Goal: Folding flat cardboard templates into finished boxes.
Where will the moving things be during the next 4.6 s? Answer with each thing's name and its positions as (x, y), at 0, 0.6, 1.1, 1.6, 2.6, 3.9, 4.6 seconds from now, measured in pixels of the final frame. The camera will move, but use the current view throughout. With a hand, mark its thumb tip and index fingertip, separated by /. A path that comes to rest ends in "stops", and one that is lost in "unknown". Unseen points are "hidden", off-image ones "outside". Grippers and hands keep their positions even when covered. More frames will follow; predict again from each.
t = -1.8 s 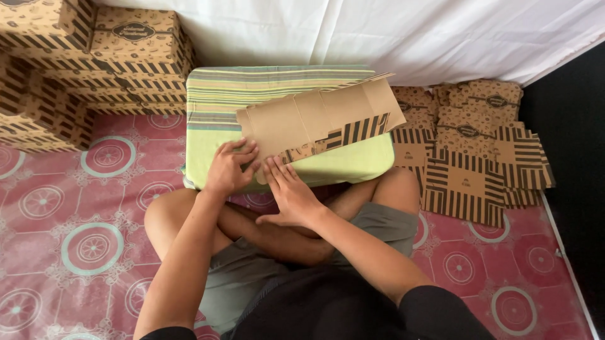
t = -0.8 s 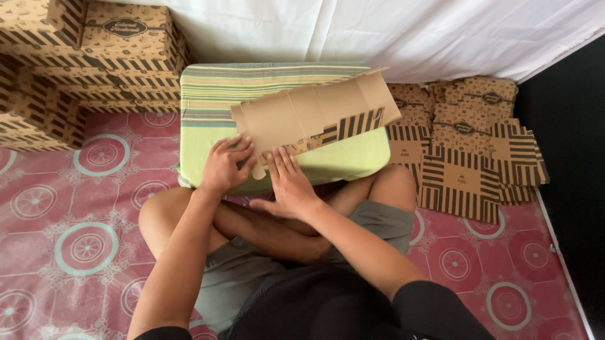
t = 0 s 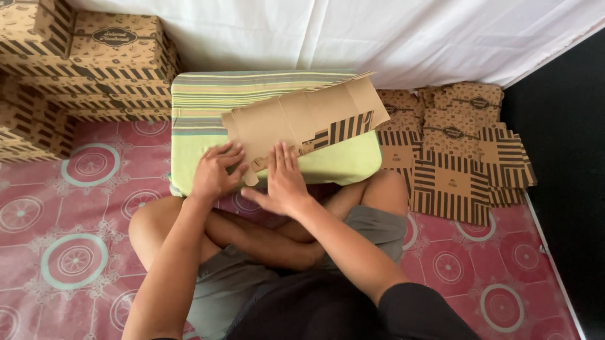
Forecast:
right hand: (239, 195)/(272, 151) (244, 184)/(279, 142) (243, 184)/(277, 139) (243, 186)/(274, 138) (232, 218)/(251, 161) (237, 212)/(252, 160) (290, 202)/(296, 178)

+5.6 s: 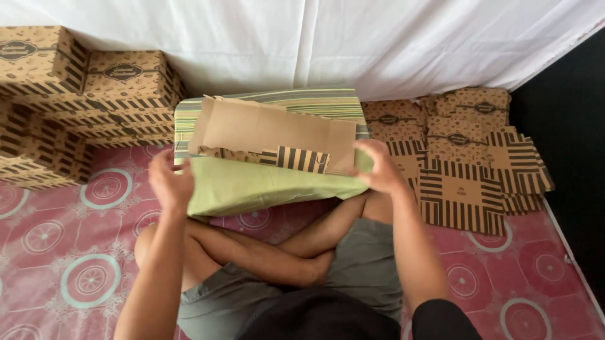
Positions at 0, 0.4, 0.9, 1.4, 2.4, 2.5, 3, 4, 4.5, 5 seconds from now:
brown printed cardboard box template: (274, 137) (263, 142) (257, 155) (254, 190) (271, 213) (272, 212) (277, 214) (276, 226) (287, 244) (293, 240)
left hand: (187, 161)/(172, 152) (245, 159)/(222, 149) (221, 155)/(193, 140) (213, 161)/(205, 152) (225, 194)/(202, 149) (223, 195)/(204, 150) (223, 161)/(221, 154) (229, 182)/(223, 174) (284, 203)/(289, 195) (286, 207)/(290, 198)
right hand: (353, 172)/(352, 142) (322, 202)/(324, 203) (312, 179)/(332, 153) (318, 224)/(320, 213) (313, 145)/(308, 137) (313, 147)/(308, 140) (317, 150)/(312, 139) (314, 169)/(313, 158) (295, 207)/(297, 200) (302, 210)/(299, 205)

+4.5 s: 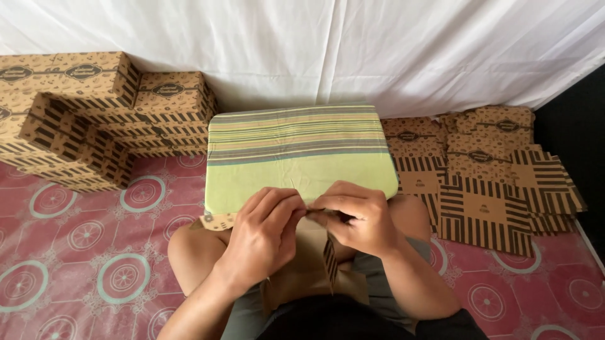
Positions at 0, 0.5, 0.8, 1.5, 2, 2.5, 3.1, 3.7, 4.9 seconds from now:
brown printed cardboard box template: (301, 250) (306, 247) (308, 235) (305, 226) (307, 225) (306, 222) (314, 214) (325, 206) (300, 213)
left hand: (299, 212)/(304, 204) (302, 215)/(306, 206) (289, 224)/(303, 207) (294, 208)/(301, 201) (290, 213)/(296, 204) (286, 200)/(290, 199) (285, 193)/(285, 193) (262, 186)/(266, 188) (283, 195)/(291, 195)
right hand: (309, 217)/(312, 209) (316, 219)/(313, 214) (317, 218)/(314, 213) (321, 213)/(322, 210) (324, 214)/(323, 210) (328, 206)/(326, 209) (339, 200)/(337, 205) (355, 193)/(356, 196) (300, 203)/(297, 198)

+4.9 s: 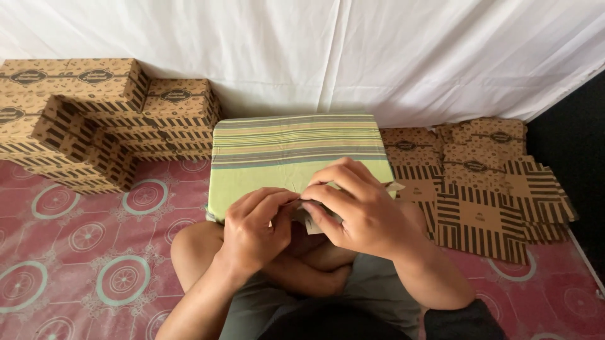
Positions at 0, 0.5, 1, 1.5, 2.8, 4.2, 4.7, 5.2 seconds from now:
brown printed cardboard box template: (304, 213) (304, 197) (314, 222) (312, 232) (316, 215) (315, 196) (301, 205) (298, 212)
left hand: (288, 197)/(295, 196) (247, 185)/(245, 185) (310, 200)/(310, 195) (307, 198)/(309, 202) (276, 188)/(277, 192) (269, 187)/(269, 179) (286, 190)/(293, 190) (285, 198)/(298, 197)
right hand: (305, 203)/(302, 198) (363, 177)/(361, 173) (322, 203)/(319, 205) (320, 203)/(317, 209) (339, 194)/(339, 197) (368, 175)/(369, 176) (320, 198)/(320, 184) (310, 191)/(309, 197)

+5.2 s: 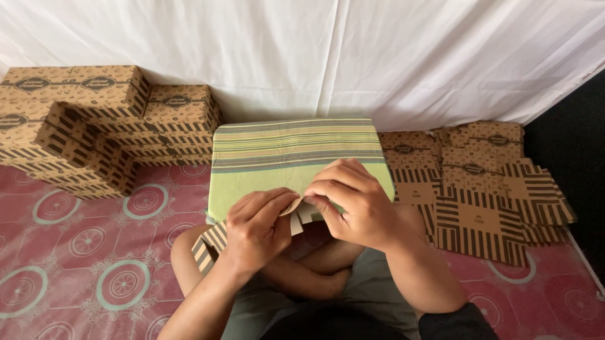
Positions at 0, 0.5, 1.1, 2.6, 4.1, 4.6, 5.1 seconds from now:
brown printed cardboard box template: (296, 212) (295, 210) (294, 211) (305, 215) (299, 208) (299, 203) (291, 196)
left hand: (284, 198)/(296, 197) (278, 196)/(293, 197) (268, 193)/(279, 195) (290, 195)/(298, 195) (269, 191)/(275, 194) (258, 182)/(263, 184) (244, 173)/(247, 174)
right hand: (307, 191)/(307, 196) (311, 188)/(310, 195) (323, 184)/(323, 188) (311, 196)/(304, 193) (336, 185)/(336, 188) (348, 177)/(349, 180) (360, 164)/(358, 158)

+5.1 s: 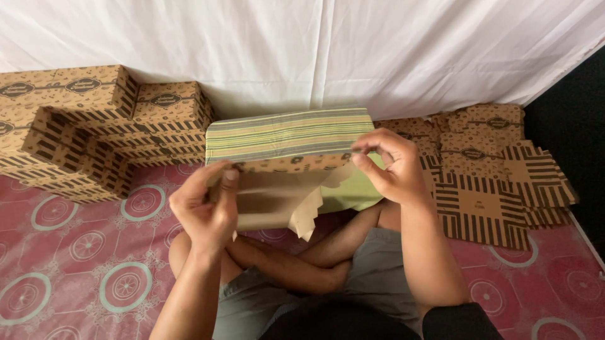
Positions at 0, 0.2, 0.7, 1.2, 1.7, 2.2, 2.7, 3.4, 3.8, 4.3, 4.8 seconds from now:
brown printed cardboard box template: (282, 192) (269, 171) (276, 169) (277, 177) (273, 178) (272, 181) (272, 182) (272, 180) (265, 169) (262, 161) (263, 163)
left hand: (232, 169)/(236, 170) (197, 138)/(207, 146) (224, 111)/(222, 118) (273, 244)/(249, 222) (274, 250)/(284, 235) (284, 252)/(291, 228) (253, 238)/(282, 213) (266, 253)/(278, 220) (265, 225)/(261, 200) (248, 206)/(236, 193) (299, 207)/(294, 196)
right hand: (352, 156)/(349, 150) (345, 206)/(333, 158) (338, 205)/(346, 189) (332, 216)/(332, 206) (325, 220)/(321, 215) (325, 225)/(318, 213) (328, 229)/(316, 211) (321, 226)/(317, 210) (305, 202)/(305, 195) (294, 196)/(309, 181) (299, 195)/(307, 186)

